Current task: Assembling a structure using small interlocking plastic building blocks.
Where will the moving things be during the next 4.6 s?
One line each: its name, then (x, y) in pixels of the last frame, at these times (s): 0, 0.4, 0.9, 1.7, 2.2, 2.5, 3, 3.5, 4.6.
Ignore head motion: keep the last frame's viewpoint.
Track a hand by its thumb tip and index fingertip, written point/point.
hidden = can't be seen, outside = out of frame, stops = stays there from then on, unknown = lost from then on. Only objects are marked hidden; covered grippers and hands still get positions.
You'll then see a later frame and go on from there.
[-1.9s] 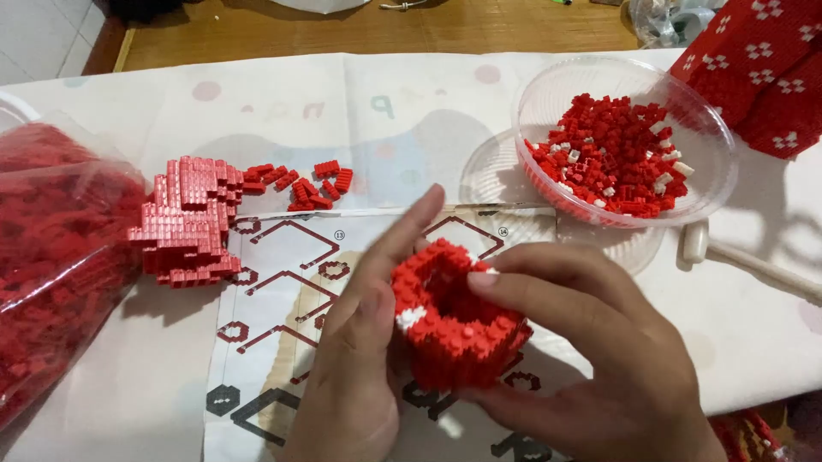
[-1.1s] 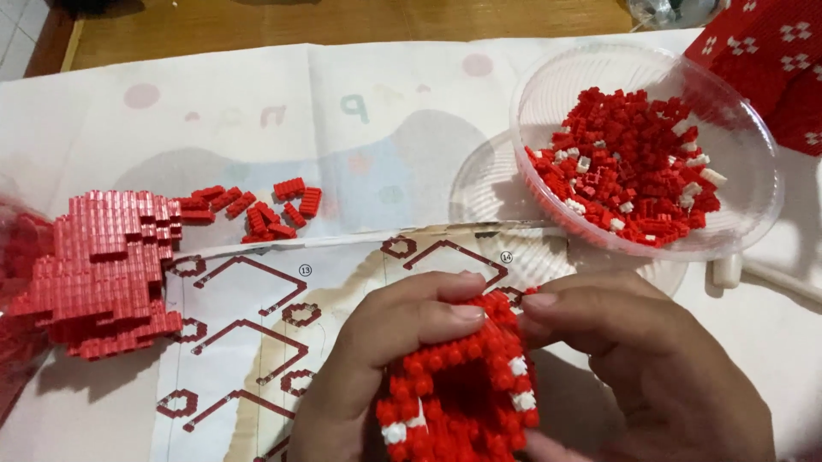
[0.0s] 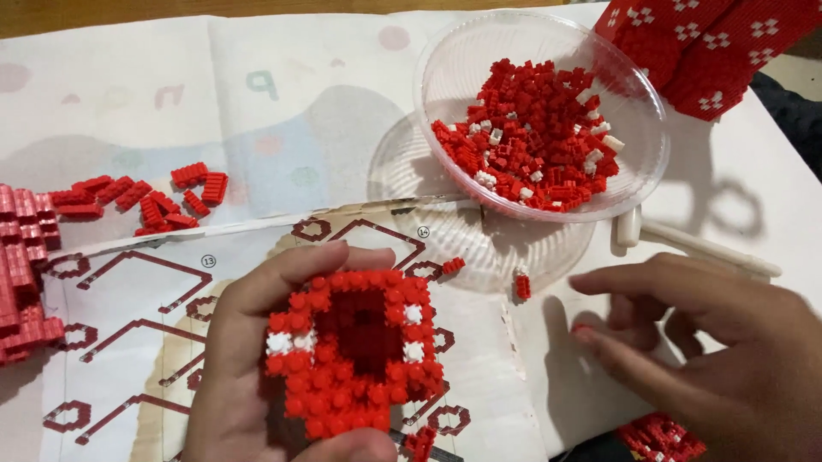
hollow red and white block structure: (353, 353) (353, 351) (359, 356) (363, 359) (345, 337) (341, 338) (339, 332) (259, 319) (268, 321)
small cluster of red bricks: (420, 444) (420, 444) (420, 444) (420, 444) (423, 446) (505, 373) (563, 286) (436, 330) (418, 322)
small red brick: (581, 329) (581, 329) (582, 332) (530, 366) (538, 287) (538, 287) (538, 287) hidden hidden
left hand: (386, 450)/(333, 256) (384, 449)/(335, 253) (395, 458)/(336, 259) (402, 458)/(340, 256) (369, 434)/(317, 245) (365, 434)/(313, 244) (347, 434)/(307, 239) (78, 312)/(240, 231) (126, 288)/(293, 250)
right hand: (577, 329)/(574, 297) (573, 334)/(597, 318) (585, 340)/(579, 338) (518, 386)/(520, 362) outside/(417, 417) (515, 393)/(507, 377) (552, 297)/(573, 293) (471, 326)/(476, 319) (443, 323)/(451, 293)

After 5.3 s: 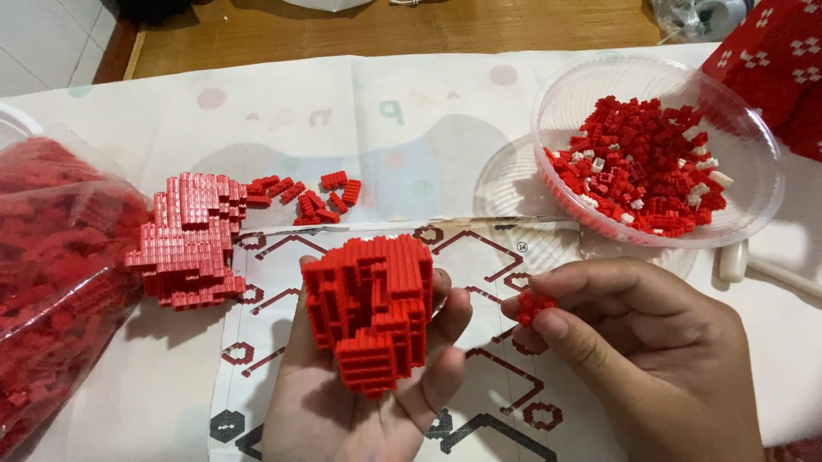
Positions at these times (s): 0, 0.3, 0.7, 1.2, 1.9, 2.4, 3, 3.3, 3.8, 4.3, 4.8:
hollow red and white block structure: (369, 308) (357, 327) (367, 344) (422, 339) (449, 310) (417, 316) (448, 290) (454, 286) (459, 286) (491, 313) (492, 316)
small cluster of red bricks: (533, 307) (531, 310) (530, 309) (530, 309) (562, 281) (552, 284) (551, 286) (546, 286) (542, 287) (556, 281) (557, 273)
left hand: (311, 280)/(414, 259) (329, 281)/(427, 280) (307, 260)/(467, 284) (317, 283)/(406, 256) (495, 406)/(397, 225) (376, 374)/(465, 271) (446, 363)/(441, 231) (450, 355)/(435, 239) (456, 348)/(439, 233) (517, 387)/(454, 229) (527, 386)/(449, 210)
right hand: (537, 317)/(540, 289) (537, 324)/(540, 290) (537, 321)/(537, 287) (539, 324)/(539, 287) (575, 286)/(573, 264) (567, 292)/(567, 268) (557, 297)/(559, 258) (559, 296)/(556, 254) (560, 299)/(565, 271) (568, 291)/(570, 272) (565, 288)/(574, 251)

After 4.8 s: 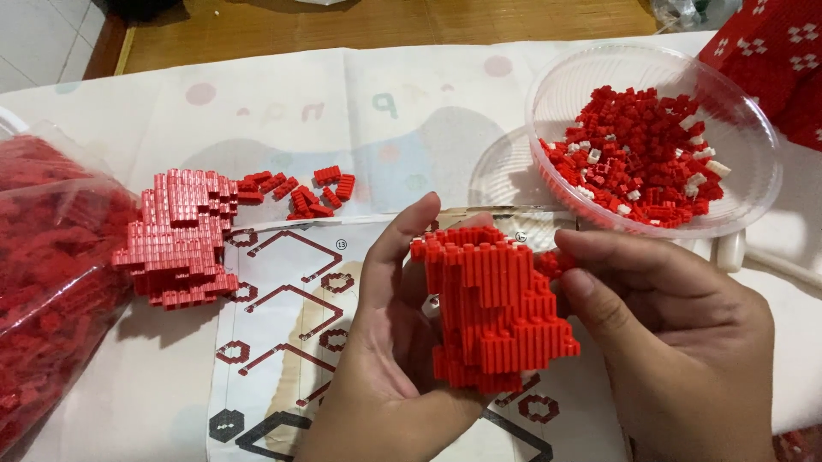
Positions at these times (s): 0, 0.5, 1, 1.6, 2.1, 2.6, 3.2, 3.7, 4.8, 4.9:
hollow red and white block structure: (488, 308) (468, 283) (490, 292) (443, 298) (462, 297) (468, 283) (472, 308) (451, 327) (462, 355) (468, 359)
small cluster of red bricks: (554, 264) (561, 269) (575, 258) (532, 312) hidden hidden hidden hidden hidden hidden
left hand: (524, 378)/(444, 201) (477, 369)/(403, 188) (513, 387)/(392, 181) (383, 402)/(400, 237) (410, 382)/(462, 242) (408, 292)/(450, 244) (405, 293)/(448, 217) (397, 304)/(443, 242) (375, 268)/(430, 232) (378, 265)/(436, 234)
right hand: (563, 279)/(571, 242) (570, 276)/(588, 246) (594, 261)/(595, 242) (534, 325)/(535, 310) (513, 369)/(523, 282) (522, 330)/(525, 262) (528, 310)/(530, 271) (501, 400)/(517, 276) outside/(490, 240) (477, 442)/(489, 241)

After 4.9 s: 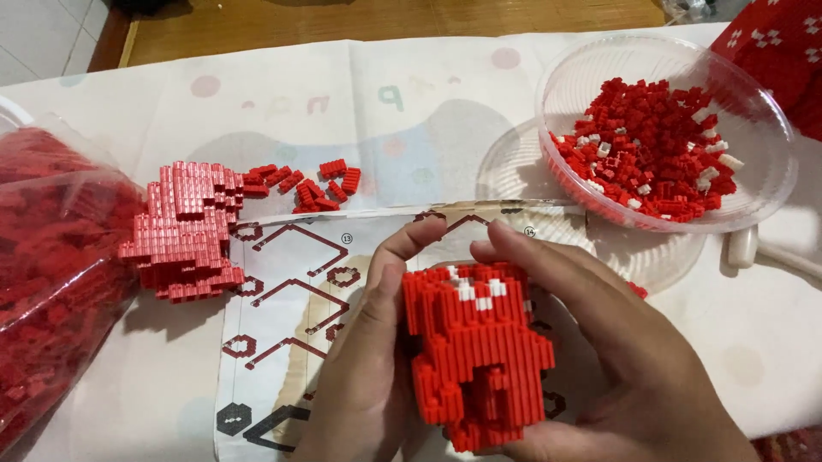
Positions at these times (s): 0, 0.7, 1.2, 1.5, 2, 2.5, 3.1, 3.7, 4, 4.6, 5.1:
hollow red and white block structure: (477, 353) (521, 288) (523, 283) (533, 329) (503, 336) (428, 283) (464, 289) (487, 297) (492, 298) (489, 294) (480, 291)
small cluster of red bricks: hidden hidden hidden hidden hidden (508, 333) (547, 325) (540, 341) (539, 351) (541, 338) (525, 340)
left hand: (386, 258)/(443, 227) (495, 358)/(486, 218) (476, 343)/(486, 220) (479, 369)/(486, 279) (472, 355)/(483, 246) (383, 301)/(416, 213) (454, 311)/(444, 229) (477, 317)/(474, 242) (481, 325)/(476, 244) (513, 345)/(473, 244) (503, 336)/(466, 244)
right hand: (485, 436)/(498, 234) (571, 321)/(551, 226) (582, 316)/(552, 227) (621, 357)/(532, 249) (655, 343)/(531, 259) (524, 373)/(512, 320) (578, 334)/(539, 297) (551, 341)/(558, 323) (548, 342)/(573, 334) (547, 325)/(560, 314) (529, 340)/(538, 310)

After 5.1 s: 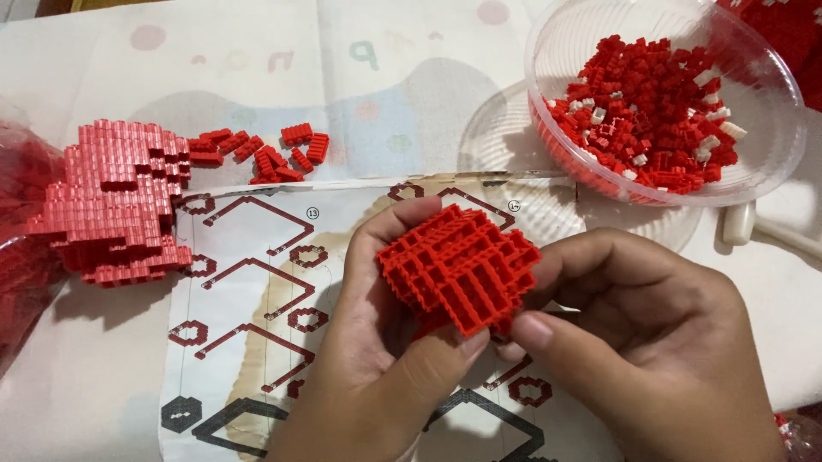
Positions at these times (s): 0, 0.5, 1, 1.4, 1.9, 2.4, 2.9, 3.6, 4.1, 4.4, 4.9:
hollow red and white block structure: (459, 271) (469, 279) (418, 267) (444, 306) (458, 350) (511, 359) (524, 354) (579, 308) (514, 294) (472, 275) (415, 273)
left hand: (482, 322)/(444, 218) (475, 346)/(458, 224) (352, 289)/(446, 221) (372, 285)/(461, 242) (462, 451)/(468, 277) unknown
right hand: (512, 324)/(523, 291) (501, 333)/(534, 294) (501, 391)/(524, 342) (520, 381)/(537, 325) (556, 409)/(563, 286) outside/(545, 223) (585, 436)/(563, 290) (584, 392)/(675, 268) (498, 352)/(581, 282) (523, 357)/(581, 225) (543, 388)/(537, 260)

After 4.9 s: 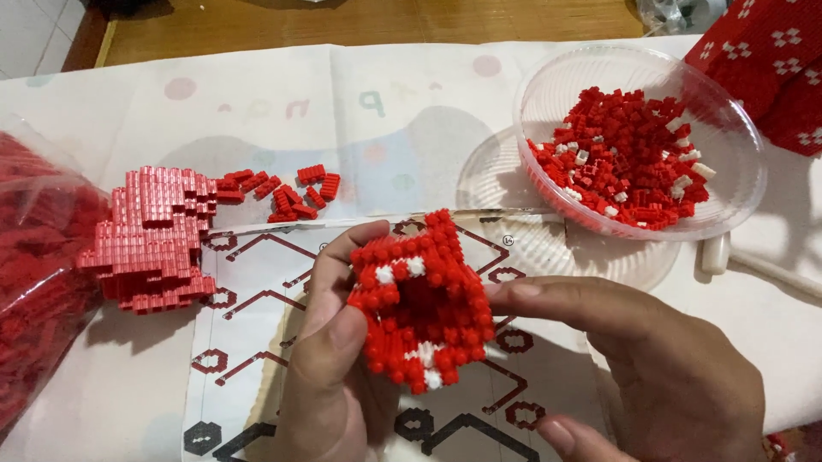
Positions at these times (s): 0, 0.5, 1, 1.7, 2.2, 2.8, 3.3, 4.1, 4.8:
hollow red and white block structure: (421, 303) (457, 301) (487, 330) (465, 338) (443, 303) (439, 296) (461, 304) (462, 301) (455, 288)
small red brick: (538, 296) (538, 296) (538, 296) (538, 296) (538, 296) (538, 296) (542, 305) (540, 323) (542, 330)
left hand: (363, 308)/(378, 229) (406, 336)/(408, 233) (455, 394)/(448, 216) (378, 359)/(435, 261) (454, 377)/(448, 244) (431, 314)/(412, 214) (459, 329)/(441, 229) (472, 275)/(445, 206) (489, 291)/(456, 214)
right hand: (537, 407)/(530, 290) (506, 410)/(549, 260) (497, 402)/(530, 262) (510, 409)/(549, 315) (563, 406)/(586, 319) (559, 325)/(549, 293) (552, 321)/(553, 313) (546, 344)/(537, 329) (548, 340)/(553, 336)

